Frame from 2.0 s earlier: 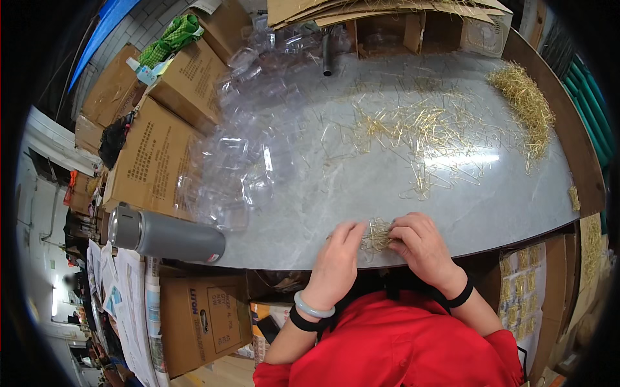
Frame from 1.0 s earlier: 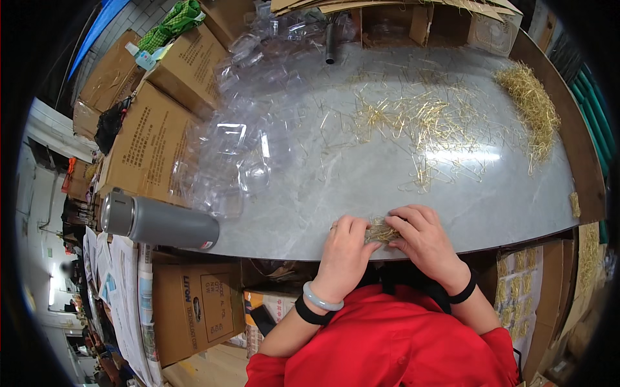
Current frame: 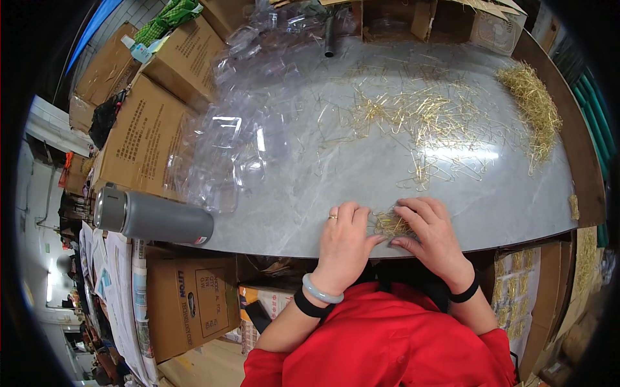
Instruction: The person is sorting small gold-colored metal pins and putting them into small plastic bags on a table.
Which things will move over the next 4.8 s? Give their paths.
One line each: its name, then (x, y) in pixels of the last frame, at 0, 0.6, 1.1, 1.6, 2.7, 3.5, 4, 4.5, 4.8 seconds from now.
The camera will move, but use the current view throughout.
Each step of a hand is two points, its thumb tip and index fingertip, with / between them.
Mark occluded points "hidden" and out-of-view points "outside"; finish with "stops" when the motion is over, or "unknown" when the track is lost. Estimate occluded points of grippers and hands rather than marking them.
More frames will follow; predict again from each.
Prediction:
bunch of gold pins: (389, 224) (396, 225) (412, 225) (410, 228) (397, 231) (387, 234) (384, 231) (395, 231) (386, 224)
left hand: (377, 238)/(369, 211) (390, 243)/(388, 219) (406, 248)/(407, 210) (401, 246)/(405, 216) (393, 245)/(396, 205) (392, 252)/(379, 193) (362, 242)/(356, 239) (377, 230)/(378, 223) (367, 230)/(364, 219)
right hand: (396, 243)/(399, 207) (401, 238)/(400, 208) (423, 243)/(425, 214) (414, 249)/(419, 205) (404, 241)/(404, 216) (403, 245)/(395, 221) (406, 242)/(398, 225) (402, 243)/(409, 209) (404, 240)/(398, 219)

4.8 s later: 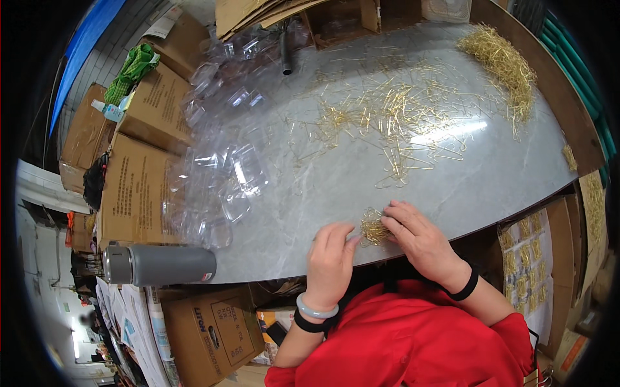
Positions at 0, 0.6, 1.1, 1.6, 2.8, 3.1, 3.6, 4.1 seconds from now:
bunch of gold pins: (374, 227) (374, 230) (401, 230) hidden (376, 227) (379, 222) (388, 222) (388, 222)
small clear plastic box: hidden hidden hidden hidden (276, 180) (298, 198) (353, 264) (366, 281)
left hand: (356, 237)/(351, 228) (362, 240)/(360, 237) (385, 245)/(387, 211) (378, 239)/(379, 207) (298, 195)/(270, 156) (314, 221)/(288, 179) (364, 296)/(360, 244) (364, 284)/(352, 249)
right hand: (397, 238)/(386, 219) (398, 238)/(387, 225) (410, 239)/(410, 202) (400, 244)/(386, 210) (401, 233)/(387, 216) (402, 230)/(389, 211) (379, 269)/(380, 258) (381, 298)/(379, 292)

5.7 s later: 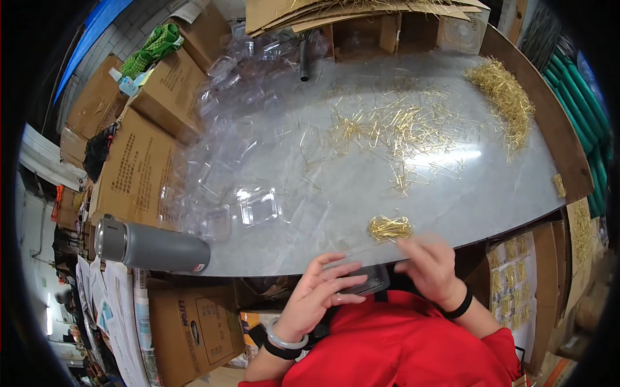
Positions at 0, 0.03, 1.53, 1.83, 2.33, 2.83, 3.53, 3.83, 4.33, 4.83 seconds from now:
bunch of gold pins: (389, 228) (387, 228) (372, 247) (379, 245) (385, 242) (386, 241) (383, 239) (386, 243) (382, 244) (372, 245)
small clear plastic box: (364, 277) (361, 279) (373, 250) (380, 243) (386, 240) (386, 238) (383, 238) (385, 241) (381, 244) (371, 245)
left hand: (339, 280)/(341, 252) (334, 282)/(338, 255) (379, 266)/(359, 219) (380, 261)/(370, 228) (378, 262)/(372, 232) (380, 262)/(373, 232) (382, 261)/(373, 231) (383, 263)/(377, 233) (385, 263)/(376, 232) (372, 278)/(351, 221)
right hand: (397, 266)/(394, 245) (400, 254)/(399, 229) (386, 246)/(381, 234) (390, 272)/(385, 244) (407, 246)/(413, 243) (400, 252)/(402, 249) (398, 233)/(393, 221) (406, 245)/(397, 232) (399, 232)/(395, 219) (371, 275)/(378, 230)

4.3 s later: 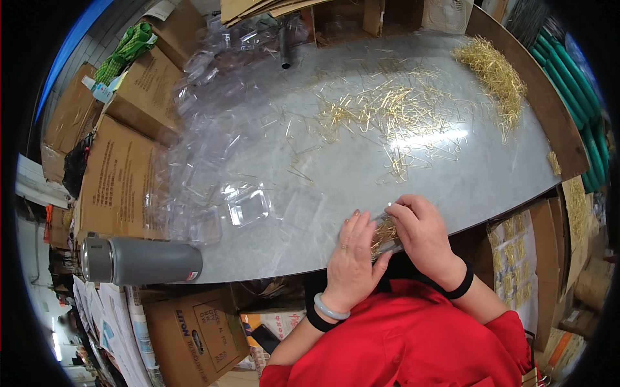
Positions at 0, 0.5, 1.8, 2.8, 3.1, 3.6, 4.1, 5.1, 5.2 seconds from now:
bunch of gold pins: (384, 234) (373, 236) (377, 232) (333, 208) stops
small clear plastic box: (384, 234) (373, 236) (377, 232) (335, 209) stops
bunch of gold pins: hidden hidden hidden (415, 174) (416, 180) (402, 194) (390, 199) (389, 222) (396, 222)
left hand: (386, 252)/(376, 222) (374, 269)/(349, 213) (377, 246)/(368, 218) (382, 262)/(389, 240) (385, 248)/(384, 220) (383, 246)/(378, 217) (385, 244)/(377, 206) (383, 242)/(373, 201) (384, 243)/(372, 202)
right hand: (399, 219)/(394, 207) (373, 266)/(377, 219) (384, 249)/(381, 212) (410, 229)/(403, 189) (412, 223)/(408, 186) (398, 234)/(392, 206) (406, 230)/(395, 213) (409, 236)/(397, 216) (419, 234)/(413, 210)

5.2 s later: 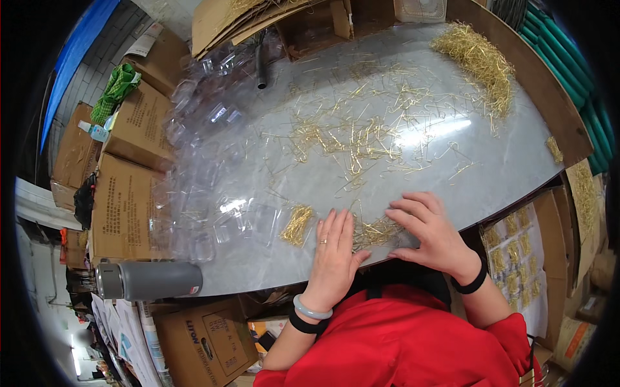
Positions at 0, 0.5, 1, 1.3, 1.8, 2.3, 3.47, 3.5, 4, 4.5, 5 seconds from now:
bunch of gold pins: (374, 232) (383, 231) (380, 233) (384, 231) (374, 234) (363, 238) (366, 237) (368, 236) (388, 229) stops
left hand: (366, 253)/(349, 214) (383, 248)/(375, 214) (389, 252)/(371, 212) (381, 248)/(371, 214) (371, 249)/(363, 211) (351, 261)/(337, 235) (362, 249)/(352, 224) (363, 250)/(352, 224) (380, 246)/(376, 217) (378, 245)/(376, 218) (376, 248)/(377, 224)
right hand: (400, 244)/(388, 221) (416, 231)/(400, 216) (400, 216)/(380, 189) (398, 239)/(391, 218) (378, 256)/(373, 205) (377, 248)/(363, 214) (376, 252)/(362, 220) (377, 252)/(363, 220) (413, 242)/(416, 216) (408, 254)/(403, 241) (404, 245)/(406, 226)

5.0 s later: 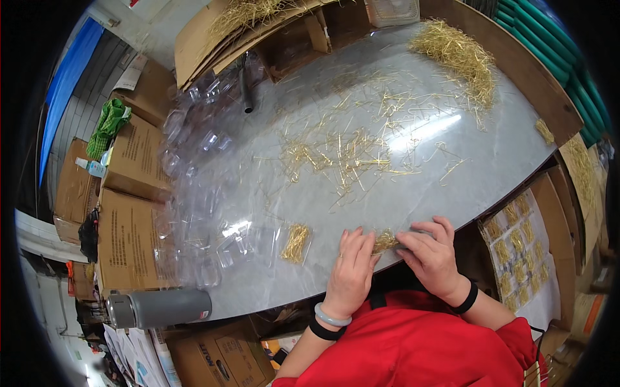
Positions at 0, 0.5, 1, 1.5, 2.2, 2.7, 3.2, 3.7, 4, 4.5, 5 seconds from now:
bunch of gold pins: (385, 241) (386, 241) (385, 238) (370, 248) (363, 247) (362, 244) (366, 241) (386, 236) (382, 239) (367, 246) (365, 244)
left hand: (375, 257)/(373, 234) (373, 258)/(378, 236) (371, 257)/(372, 227) (366, 257)/(355, 223) (369, 258)/(342, 225) (345, 265)/(338, 245) (357, 261)/(343, 233) (378, 253)/(369, 221) (376, 253)/(371, 224) (361, 266)/(350, 229) (363, 262)/(352, 234)
right hand: (403, 250)/(401, 232) (401, 238)/(399, 211) (405, 260)/(410, 227) (374, 263)/(372, 229) (378, 251)/(371, 231) (373, 254)/(362, 228) (375, 251)/(360, 223) (398, 237)/(388, 209) (387, 250)/(376, 217) (393, 261)/(368, 229) (383, 252)/(367, 232)

